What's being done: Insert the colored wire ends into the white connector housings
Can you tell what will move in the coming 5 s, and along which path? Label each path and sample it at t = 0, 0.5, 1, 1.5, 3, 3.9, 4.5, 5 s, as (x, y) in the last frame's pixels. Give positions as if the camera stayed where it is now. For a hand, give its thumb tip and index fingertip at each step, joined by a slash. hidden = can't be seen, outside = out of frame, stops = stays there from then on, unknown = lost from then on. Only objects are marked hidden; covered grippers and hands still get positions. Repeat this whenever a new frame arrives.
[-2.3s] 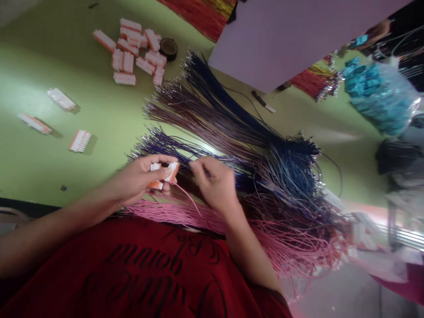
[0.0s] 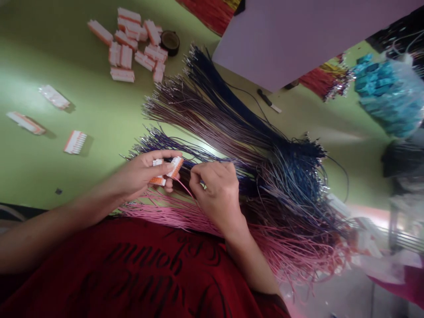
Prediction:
right hand: (197, 169)/(191, 182) (196, 171)/(191, 184) (189, 169)/(184, 181) (188, 170)/(181, 176) (231, 125)/(224, 122) (248, 130)/(244, 127) (196, 171)/(189, 175) (193, 169)/(186, 177)

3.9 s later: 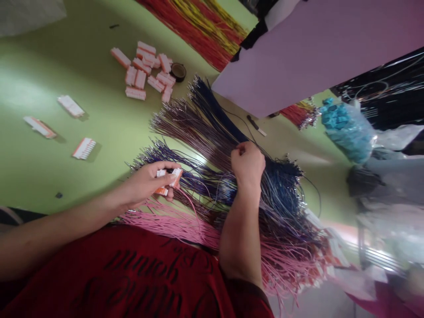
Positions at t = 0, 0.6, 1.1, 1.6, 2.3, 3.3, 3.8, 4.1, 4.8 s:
right hand: (240, 150)/(236, 146) (195, 182)/(188, 186) (192, 180)/(185, 188) (184, 178)/(180, 186) (231, 134)/(226, 133) (197, 182)/(189, 186) (198, 181)/(190, 191) (190, 181)/(186, 191) (185, 180)/(181, 189)

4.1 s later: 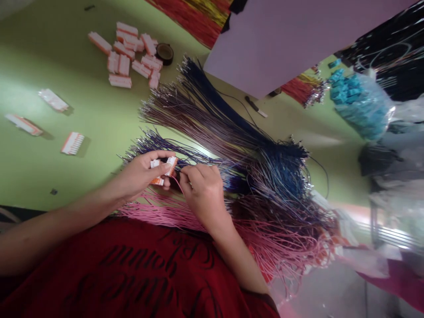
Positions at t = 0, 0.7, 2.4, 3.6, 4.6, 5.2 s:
white and orange connector housing: (157, 181) (156, 181) (143, 178) hidden hidden hidden
left hand: (180, 165)/(175, 157) (181, 167)/(176, 158) (152, 172)/(156, 156) (166, 176)/(164, 175) (185, 188)/(194, 171) (202, 183)/(201, 182)
right hand: (186, 169)/(182, 180) (180, 168)/(178, 178) (335, 221)/(334, 225) (260, 188)/(258, 174) (231, 195)/(228, 202) (236, 206)/(231, 212)

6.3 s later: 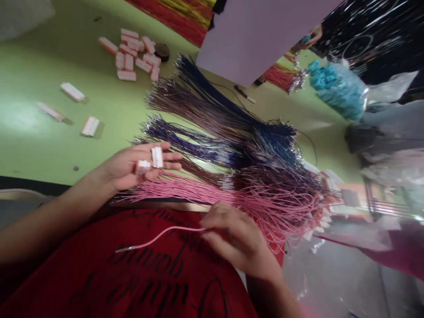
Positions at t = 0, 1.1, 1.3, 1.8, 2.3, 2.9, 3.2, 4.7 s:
white and orange connector housing: (157, 157) (167, 165) (170, 161) (174, 165) (173, 163) (169, 164) (168, 162) (174, 155)
white and orange connector housing: (143, 167) (154, 177) (152, 179) (154, 178) (156, 171) (155, 169) (154, 166) (159, 161)
pink wire: (169, 229) (189, 168) (186, 172) (180, 176) (179, 176) (175, 175) (175, 173) (182, 167)
left hand: (160, 160)/(168, 146) (174, 168)/(172, 157) (176, 171)/(171, 164) (180, 167)/(177, 157) (183, 167)/(172, 162) (180, 169)/(166, 163) (178, 167)/(164, 160) (184, 156)/(175, 153)
right hand: (201, 231)/(198, 233) (192, 171)/(185, 173) (192, 173)/(186, 177) (184, 177)/(176, 181) (183, 178)/(176, 185) (175, 179)/(170, 187) (180, 171)/(175, 176) (189, 157)/(185, 162)

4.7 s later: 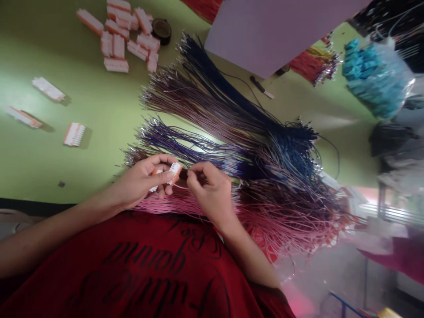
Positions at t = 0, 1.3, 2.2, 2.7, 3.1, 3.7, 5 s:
white and orange connector housing: (174, 171) (174, 176) (172, 179) (176, 177) (173, 167) (173, 167) (173, 151)
white and orange connector housing: (156, 179) (158, 177) (156, 180) (158, 179) (156, 175) (155, 181) (157, 164)
pink wire: (182, 186) (182, 194) (186, 196) (191, 199) (189, 185) (185, 182) (197, 171)
purple wire: hidden hidden hidden (271, 94) (190, 167) (186, 167) hidden
left hand: (185, 176)/(175, 166) (182, 182)/(176, 169) (181, 181)/(174, 172) (185, 178)/(179, 168) (181, 167)/(176, 159) (182, 165)/(177, 159) (182, 152)/(173, 144)
right hand: (191, 171)/(187, 177) (186, 175)/(181, 180) (209, 161)/(203, 166) (239, 161)/(237, 162) (190, 169)/(188, 173) (192, 169)/(184, 176) (197, 135)/(194, 145)

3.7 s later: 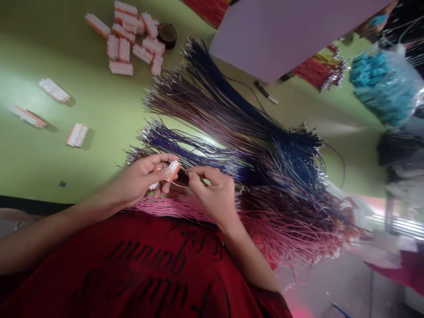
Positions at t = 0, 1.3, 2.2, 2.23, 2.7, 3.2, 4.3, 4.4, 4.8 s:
white and orange connector housing: (173, 170) (174, 155) (177, 156) stops
white and orange connector housing: (154, 184) (157, 167) (159, 170) stops
pink wire: (185, 186) (198, 176) (195, 174) (195, 174) (193, 172) (187, 172) (198, 177) stops
brown wire: hidden hidden (160, 179) (146, 188) (190, 159) (188, 160) hidden hidden hidden
left hand: (182, 169)/(178, 163) (183, 156)/(175, 148) (185, 156)/(178, 149) stops
right hand: (192, 173)/(184, 180) (199, 139)/(196, 149) (180, 171)/(172, 181) (177, 172)/(170, 181) (198, 161)/(190, 164) (196, 161)/(187, 167) (231, 116)/(224, 114) (234, 114)/(226, 112) (240, 115)/(233, 111)

